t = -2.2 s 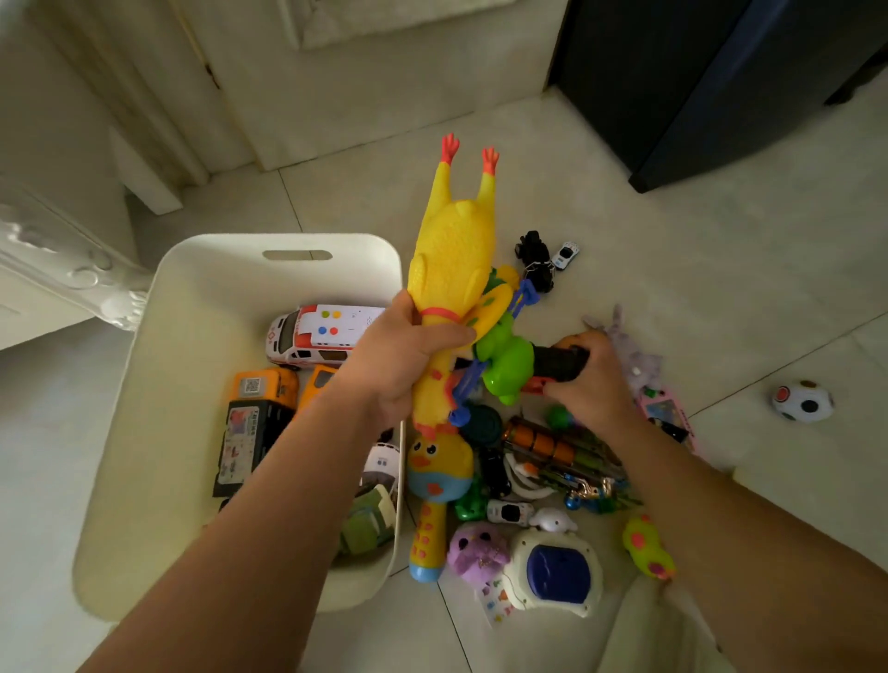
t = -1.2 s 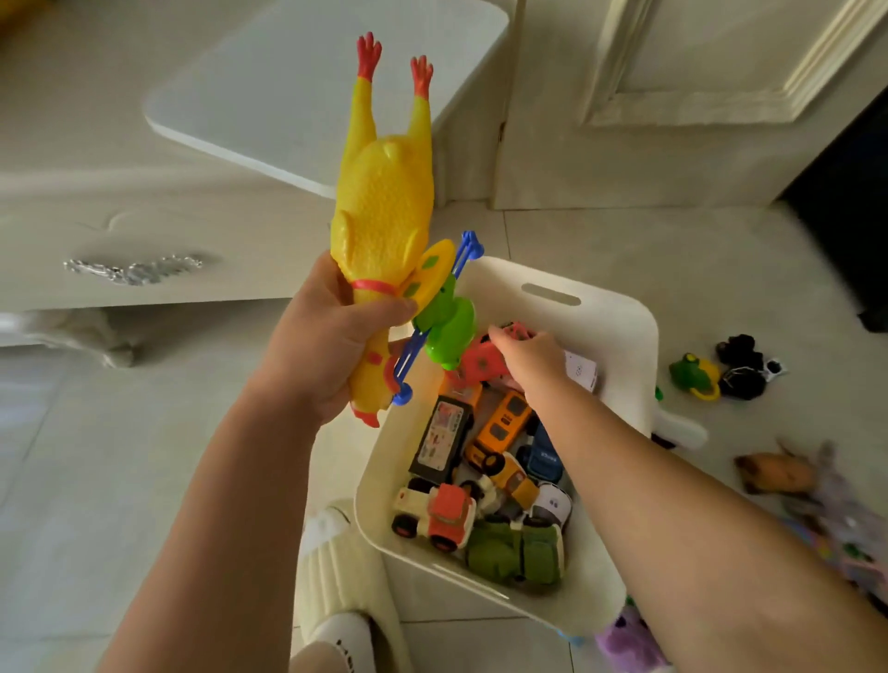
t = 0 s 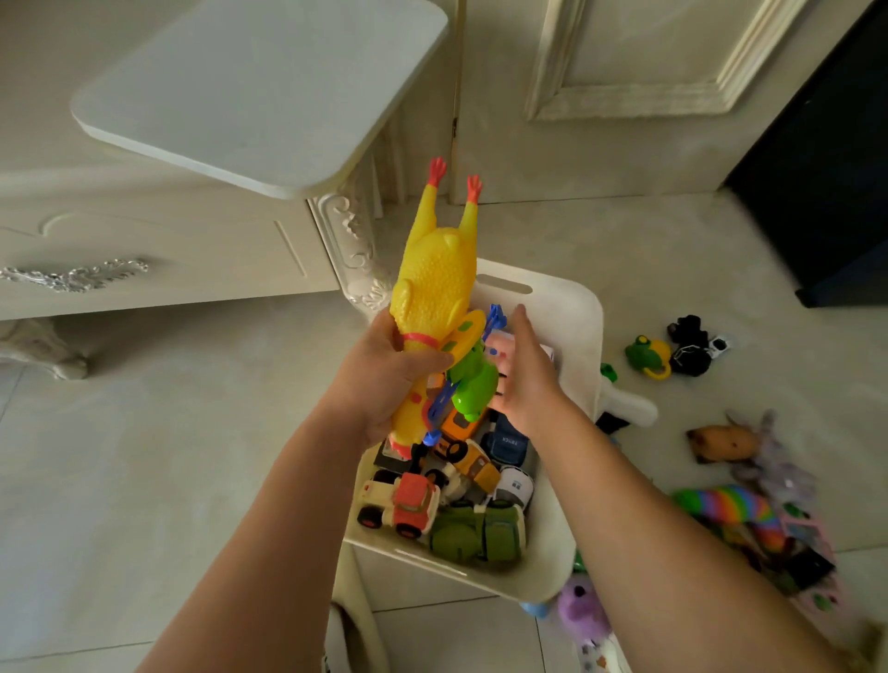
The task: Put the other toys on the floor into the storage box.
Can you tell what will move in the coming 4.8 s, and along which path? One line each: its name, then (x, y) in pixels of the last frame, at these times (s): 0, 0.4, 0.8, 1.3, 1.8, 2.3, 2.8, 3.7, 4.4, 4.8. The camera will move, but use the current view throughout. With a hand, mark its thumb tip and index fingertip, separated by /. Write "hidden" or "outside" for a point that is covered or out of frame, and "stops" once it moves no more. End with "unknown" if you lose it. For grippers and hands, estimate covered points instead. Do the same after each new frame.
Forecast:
yellow rubber chicken: (433, 291) (426, 390) (420, 395) (416, 402) (424, 400) stops
green frog balance toy with blue arms: (472, 377) (503, 459) (456, 452) (444, 445) (461, 444) stops
dark teal toy car: (617, 484) (617, 484) (617, 484) (617, 484) (617, 484) (617, 484) (653, 447) (517, 380) (452, 406) (470, 420)
yellow and blue duck hammer: (540, 601) (540, 601) (540, 601) (540, 601) (540, 601) (540, 601) (540, 601) (633, 460) (523, 438) (517, 431)
left hand: (456, 367)/(435, 321) (435, 449)/(410, 415) (412, 457)/(390, 394) (379, 462)/(387, 439) (599, 401)/(637, 391) (615, 463)/(614, 434) (649, 470)/(648, 411) (544, 386)/(526, 349) (480, 413)/(453, 385) (496, 428)/(470, 401)
right hand: (503, 306)/(472, 333) (474, 386)/(489, 412) (460, 430)/(476, 412) (444, 447)/(458, 404) (643, 396)/(633, 373) (647, 512)/(634, 465) (644, 455)/(652, 435) (611, 445)/(661, 403) (506, 427)/(522, 373) (524, 422)/(520, 364)

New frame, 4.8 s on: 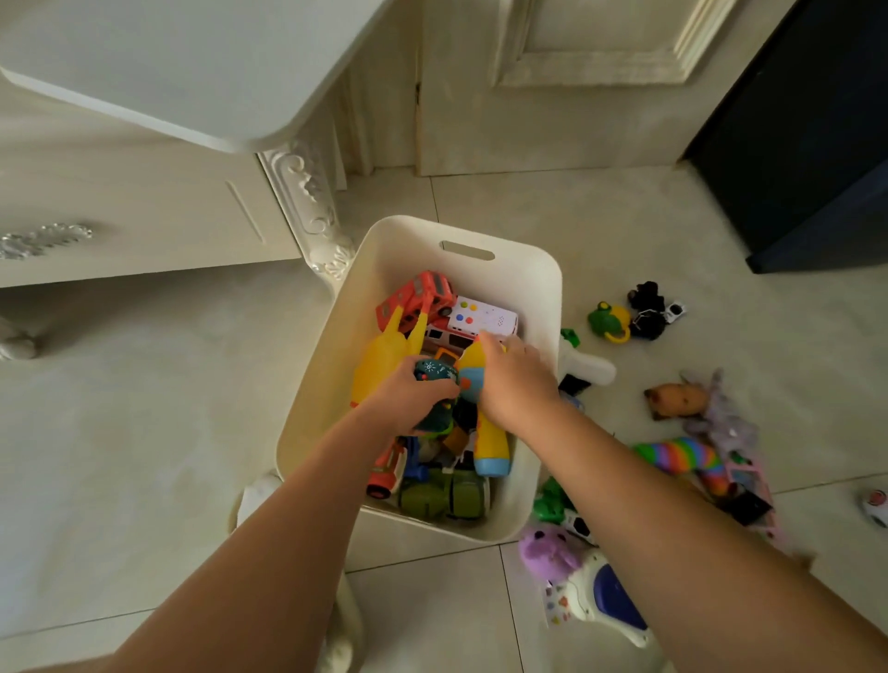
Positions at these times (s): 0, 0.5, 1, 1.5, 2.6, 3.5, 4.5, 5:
dark teal toy car: (434, 382) (462, 444) (450, 444) stops
grey and orange toy gun: (654, 493) (654, 493) (654, 493) (659, 488) (652, 413) (383, 347) (356, 358) (386, 396)
rainbow slug toy: (680, 457) (680, 457) (680, 457) (680, 457) (657, 455) (518, 334) (423, 363) (423, 363)
left hand: (459, 387)/(435, 364) (463, 470)/(477, 423) (540, 325)/(546, 303) (635, 463)/(638, 457) (647, 411)/(622, 393) (382, 300)/(396, 316) (367, 319)/(359, 321) (363, 374)/(350, 350)
right hand: (486, 381)/(483, 326) (552, 356)/(547, 319) (702, 462)/(689, 443) (647, 524)/(654, 465) (673, 473)/(671, 427) (495, 297)/(494, 316) (403, 312)/(409, 306) (387, 438)/(383, 407)

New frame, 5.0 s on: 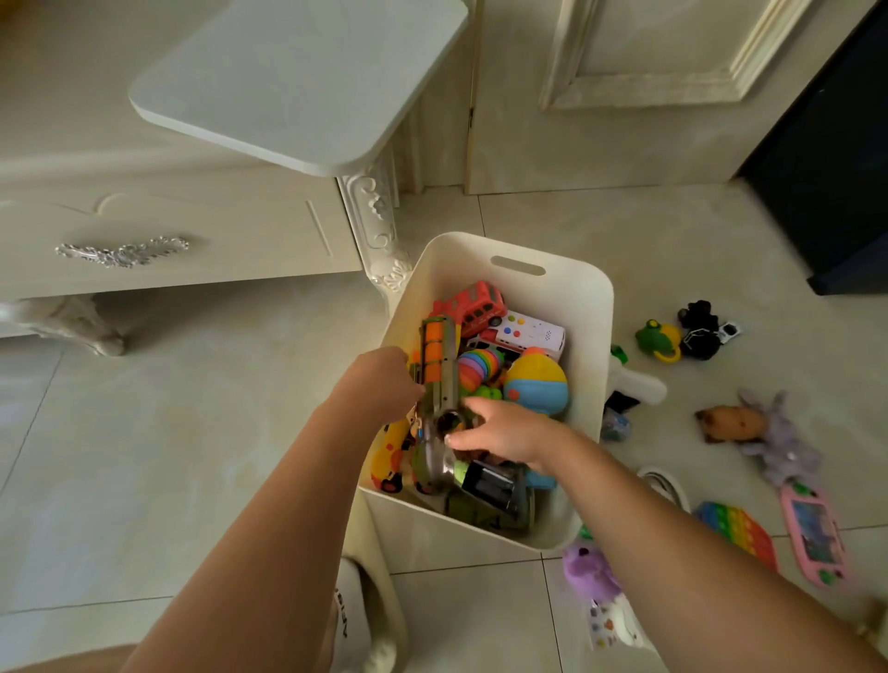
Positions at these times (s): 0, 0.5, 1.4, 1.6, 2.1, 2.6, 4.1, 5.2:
grey and orange toy gun: (441, 402) (424, 412) (428, 342) stops
white bubble gun: (631, 386) (631, 386) (631, 386) (612, 381) (740, 336) (570, 262) (547, 335) (547, 335)
green and black toy truck: (617, 355) (617, 355) (617, 355) (617, 355) (617, 355) (617, 355) (544, 330) hidden
left hand: (421, 380)/(407, 357) (428, 407)/(433, 366) (640, 334)/(679, 333) (628, 318)/(660, 316) (705, 331)/(661, 297) (562, 281)/(545, 277) (495, 321)/(494, 296) (645, 268)/(672, 255)
right hand: (441, 442)/(437, 413) (426, 452)/(434, 429) (652, 395)/(662, 361) (632, 404)/(636, 372) (773, 372)/(761, 339) (648, 371)/(638, 366) (564, 361)/(540, 306) (719, 334)/(696, 321)

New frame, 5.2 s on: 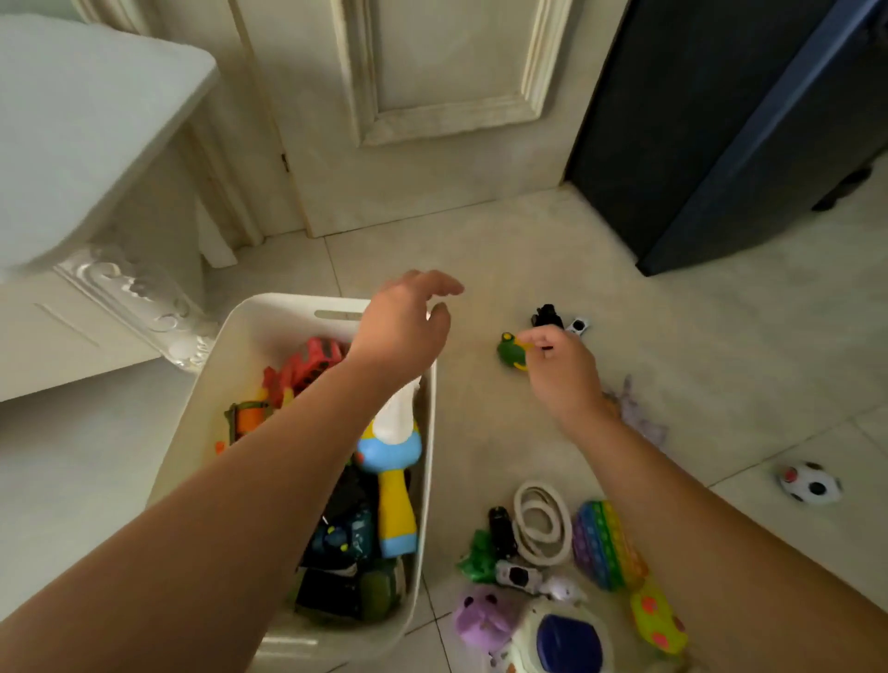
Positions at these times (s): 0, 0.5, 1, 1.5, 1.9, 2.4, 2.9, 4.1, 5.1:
green and yellow rattle: (513, 351) (531, 349) (515, 366) (527, 299) (462, 259) (276, 475) (287, 455) (312, 391) (312, 391)
black toy motorcycle: (547, 318) (550, 324) (570, 326) (562, 317) (505, 296) (374, 496) (379, 574) (386, 546) (386, 546)
purple plush toy with tag: (486, 619) (486, 619) (486, 619) (486, 619) (486, 619) (486, 619) (486, 619) (486, 619) (529, 588)
cream and blue game console: (563, 642) (563, 642) (563, 642) (563, 642) (563, 642) (563, 642) (563, 642) (561, 643) (587, 600)
left hand: (436, 305)/(462, 287) (532, 341)/(531, 314) (529, 373)/(494, 354) (544, 276)/(540, 299) (476, 236)/(471, 263) (284, 470)/(268, 474) (281, 439)/(266, 446) (520, 599)/(511, 540) (548, 589)/(538, 575)
right hand: (535, 349)/(517, 339) (541, 344)/(539, 321) (567, 323)/(573, 314) (565, 304)/(549, 306) (492, 269)/(464, 274) (340, 476)/(367, 435) (373, 531)/(380, 548) (563, 647)/(582, 595) (597, 609)/(588, 598)

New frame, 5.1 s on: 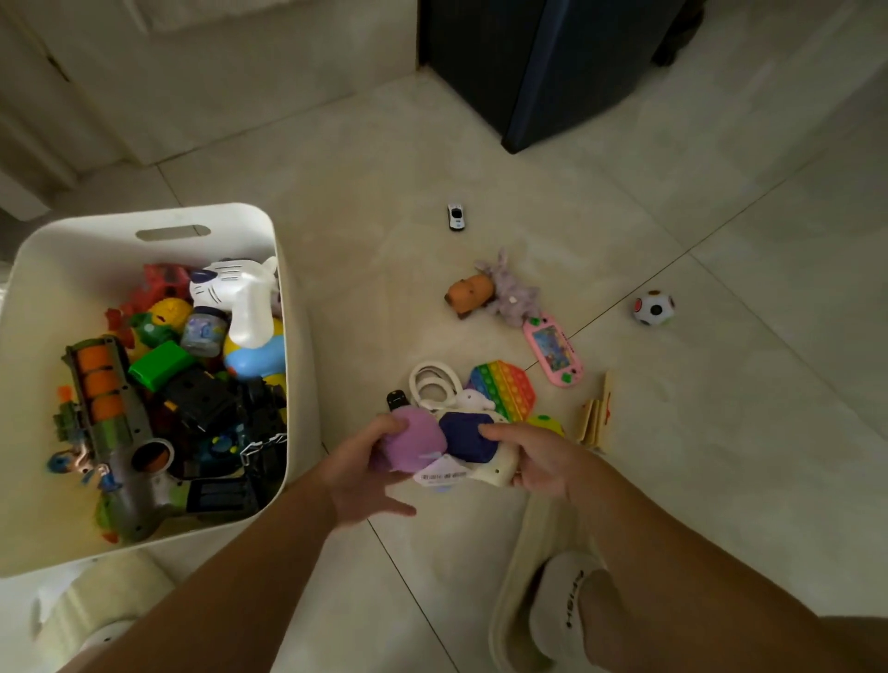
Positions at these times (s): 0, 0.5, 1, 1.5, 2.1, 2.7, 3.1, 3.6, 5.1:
purple plush toy with tag: (411, 438) (416, 404) (402, 395) (402, 385) (396, 364) (173, 330) outside outside outside
cream and blue game console: (469, 437) (459, 420) (445, 407) (447, 397) (449, 378) (279, 325) outside outside (73, 467)
rainbow octagon pop-it: (501, 390) (501, 390) (499, 392) (498, 397) (496, 337) (325, 210) (200, 254) (123, 271) (140, 290)
yellow spotted ball: (545, 426) (524, 432) (522, 413) (516, 418) (522, 375) (376, 276) (225, 324) (151, 326) (203, 454)
left hand: (416, 429)/(423, 428) (418, 394)/(433, 398) (404, 382)/(422, 388) (402, 373)/(420, 379) (388, 352)/(422, 353) (130, 327)/(247, 296) outside outside outside
right hand: (472, 439)/(469, 436) (523, 395)/(541, 385) (507, 383)/(538, 387) (485, 393)/(522, 391) (497, 337)/(511, 332) (343, 223)/(371, 229) (191, 279)/(210, 289) (109, 284)/(137, 300) (42, 432)/(86, 403)

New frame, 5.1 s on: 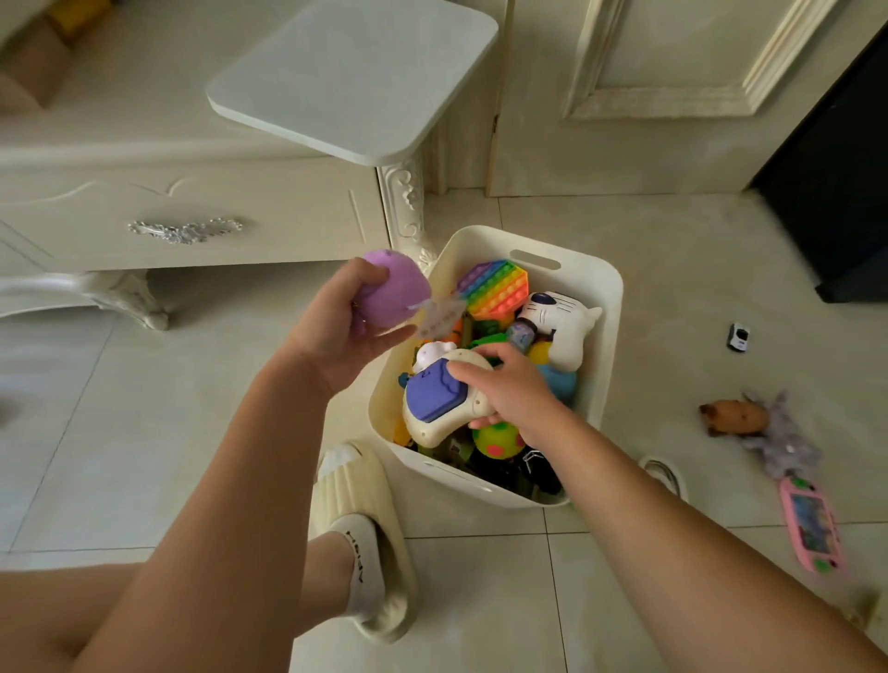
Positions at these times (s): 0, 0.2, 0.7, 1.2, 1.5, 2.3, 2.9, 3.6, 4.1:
purple plush toy with tag: (390, 289) (414, 349) (425, 415) (422, 441) (418, 436) (408, 421) stops
cream and blue game console: (443, 393) (494, 350) (504, 362) (500, 367) (502, 364) (511, 373) stops
small green toy: (595, 503) (595, 503) (595, 503) (595, 503) (595, 503) (595, 503) (594, 488) (593, 471) (683, 427)
small white toy car: (623, 527) (623, 527) (623, 527) (623, 527) (623, 527) (623, 527) (615, 525) (611, 484) (681, 449)
left hand: (389, 277)/(397, 271) (429, 352)/(412, 333) (420, 413)/(416, 397) (433, 427)/(433, 403) (468, 423)/(460, 389) (698, 464)/(712, 444) (612, 512)/(609, 467) (595, 477)/(588, 464) (670, 427)/(673, 402)
right hand: (452, 362)/(467, 355) (512, 323)/(516, 328) (505, 353)/(523, 330) (493, 369)/(518, 332) (490, 369)/(530, 333) (739, 444)/(725, 426) (627, 534)/(627, 509) (610, 490)/(620, 481) (673, 449)/(674, 447)

